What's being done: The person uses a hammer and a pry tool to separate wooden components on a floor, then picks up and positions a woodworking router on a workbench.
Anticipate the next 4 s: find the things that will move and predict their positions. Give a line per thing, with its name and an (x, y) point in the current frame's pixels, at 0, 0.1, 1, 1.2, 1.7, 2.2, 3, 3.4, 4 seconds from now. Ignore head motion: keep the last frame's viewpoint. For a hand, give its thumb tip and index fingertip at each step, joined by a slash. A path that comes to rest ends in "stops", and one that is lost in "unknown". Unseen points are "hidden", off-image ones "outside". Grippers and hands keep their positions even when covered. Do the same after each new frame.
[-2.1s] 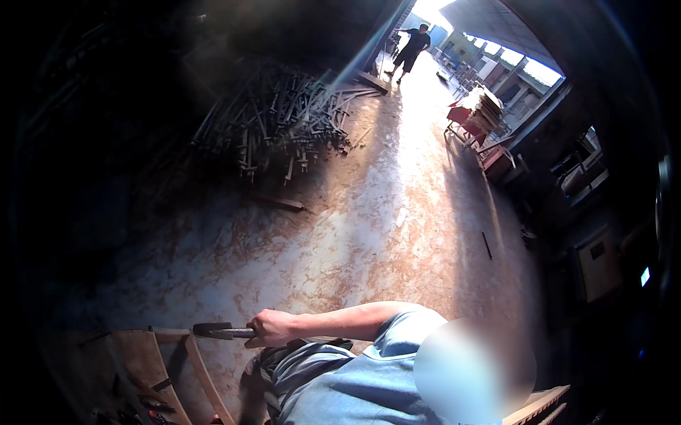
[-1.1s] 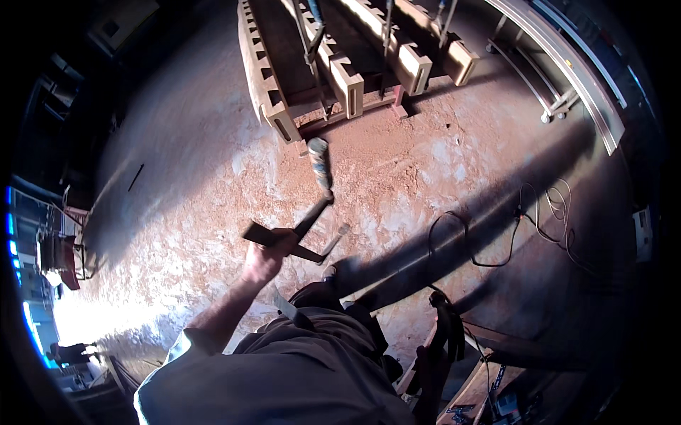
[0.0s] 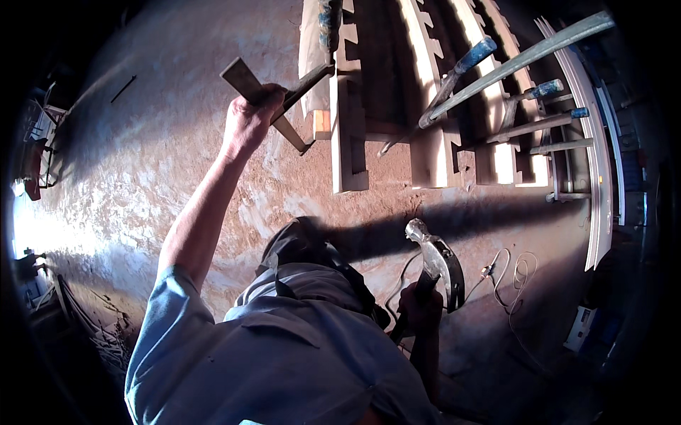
metal F-clamp with worn blue handle: (285, 101) (293, 87) (340, 57) (336, 63) (326, 72) (313, 86) stops
claw hammer: (428, 278) (431, 275) outside outside outside (390, 71) (377, 93) (378, 98) (391, 98)
left hand: (281, 98)/(284, 94) (289, 84)/(293, 81) (282, 83)/(281, 89) (270, 90)/(270, 96) (274, 110)/(275, 115) (312, 106)/(313, 109) (307, 106)/(311, 109) (308, 113)/(309, 115) (310, 107)/(311, 114)
right hand: (402, 290)/(405, 294) (405, 283)/(408, 288) (262, 19)/(275, 28) (259, 11)/(279, 22) (254, 6)/(269, 13) (359, 82)/(374, 82) (366, 118)/(380, 132) (371, 125)/(380, 140) (369, 120)/(381, 131)

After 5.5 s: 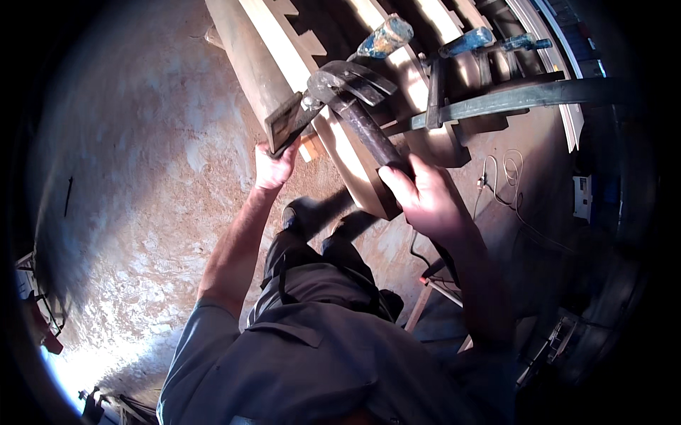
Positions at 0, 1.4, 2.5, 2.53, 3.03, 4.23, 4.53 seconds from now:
metal F-clamp with worn blue handle: (289, 133) (499, 283) stops
claw hammer: (370, 136) (429, 293) (435, 337) (431, 328) (478, 366) hidden hidden
left hand: (299, 147)/(295, 141) (379, 163)/(322, 135) (365, 154)/(330, 124) (365, 156)/(334, 125) (406, 269)/(409, 253) (416, 315)/(415, 301) (412, 311)/(410, 296)
right hand: (389, 182)/(400, 182) (410, 298)/(416, 295) (424, 333)/(422, 336) (423, 331)/(421, 334) (462, 369)/(456, 373) (471, 369)/(465, 369) (470, 386)/(466, 385)

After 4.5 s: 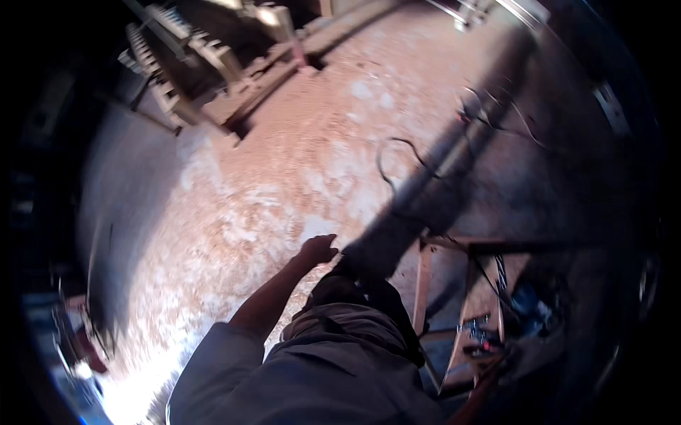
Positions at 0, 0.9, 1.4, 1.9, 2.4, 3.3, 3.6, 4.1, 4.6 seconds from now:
blue plunge router: (534, 312) (507, 292) (497, 284) (488, 272) (352, 208) (257, 212) (260, 215) (263, 212) (257, 218)
left hand: (336, 251)/(334, 235) (559, 280)/(557, 266) (553, 269)/(548, 261) (535, 238)/(525, 238) (333, 177)/(341, 179) (202, 210)/(207, 211) (205, 219)/(208, 221) (208, 217)/(212, 221) (210, 220)/(215, 224)
right hand: (494, 362)/(487, 362) (516, 340)/(510, 329) (512, 339)/(507, 329) (537, 321)/(533, 314) (431, 209)/(446, 179) (248, 168)/(246, 131) (252, 165)/(244, 135) (255, 167)/(252, 141) (254, 168)/(250, 141)

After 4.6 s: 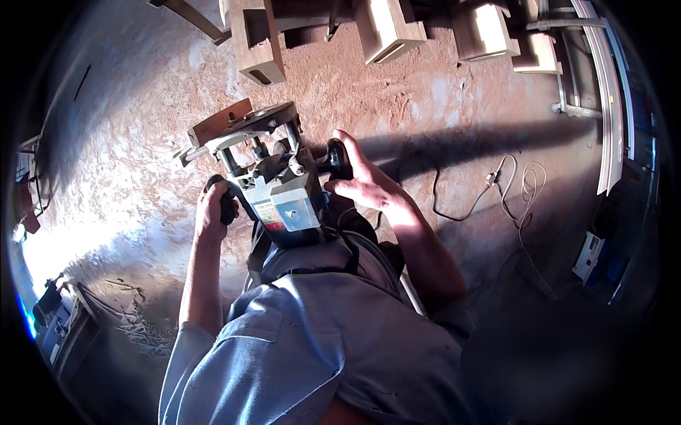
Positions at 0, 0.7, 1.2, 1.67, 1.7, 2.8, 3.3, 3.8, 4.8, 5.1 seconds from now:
blue plunge router: (275, 186) (279, 187) (283, 178) (283, 163) (283, 163) (283, 153) stops
left hand: (224, 183)/(226, 187) (228, 181)/(230, 185) (230, 169)/(231, 177) (230, 159)/(233, 168) (230, 159)/(233, 167) (233, 151)/(235, 165) (234, 151)/(237, 161) stops
right hand: (330, 185)/(340, 130) (330, 147)/(339, 134) (340, 131)/(339, 134) (336, 119)/(338, 119) (336, 119)/(336, 120) (337, 111)/(335, 114) (337, 109)/(336, 111) (337, 109)/(336, 113) (339, 109)/(338, 117) (341, 109)/(342, 120)

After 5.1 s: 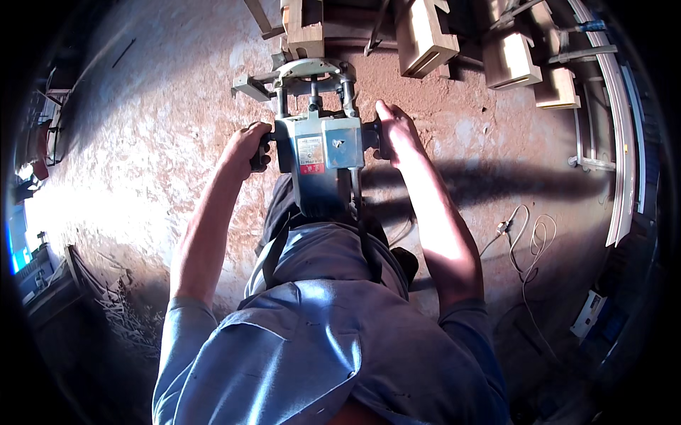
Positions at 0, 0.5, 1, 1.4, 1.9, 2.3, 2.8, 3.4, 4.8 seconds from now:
blue plunge router: (318, 136) (318, 135) (319, 134) (318, 133) (317, 131) (315, 129) (318, 124) (319, 116) (320, 112)
left hand: (268, 127)/(270, 136) (268, 124)/(268, 135) (268, 125)/(267, 134) (266, 123)/(266, 133) (265, 122)/(264, 132) (262, 118)/(262, 130) (261, 114)/(261, 127) (259, 106)/(260, 122) (257, 103)/(259, 121)
right hand: (380, 101)/(379, 115) (379, 101)/(378, 108) (381, 99)/(381, 107) (382, 98)/(383, 106) (385, 95)/(384, 107) (387, 93)/(383, 105) (392, 88)/(388, 98) (397, 82)/(390, 95) (401, 80)/(393, 94)

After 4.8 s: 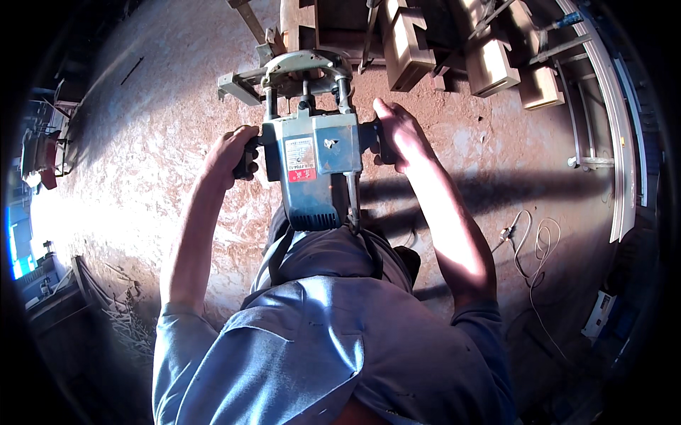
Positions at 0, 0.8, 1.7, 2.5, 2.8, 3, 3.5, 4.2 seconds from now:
blue plunge router: (309, 134) (308, 133) (383, 189) (395, 156) (394, 153) stops
left hand: (255, 127)/(257, 143) (254, 127)/(256, 142) (337, 166)/(335, 175) (348, 137)/(348, 147) (346, 135)/(346, 146) stops
right hand: (377, 101)/(373, 114) (377, 99)/(373, 114) (438, 162)/(434, 165) (448, 131)/(442, 136) (447, 129)/(440, 134) (447, 128)/(440, 133) stops

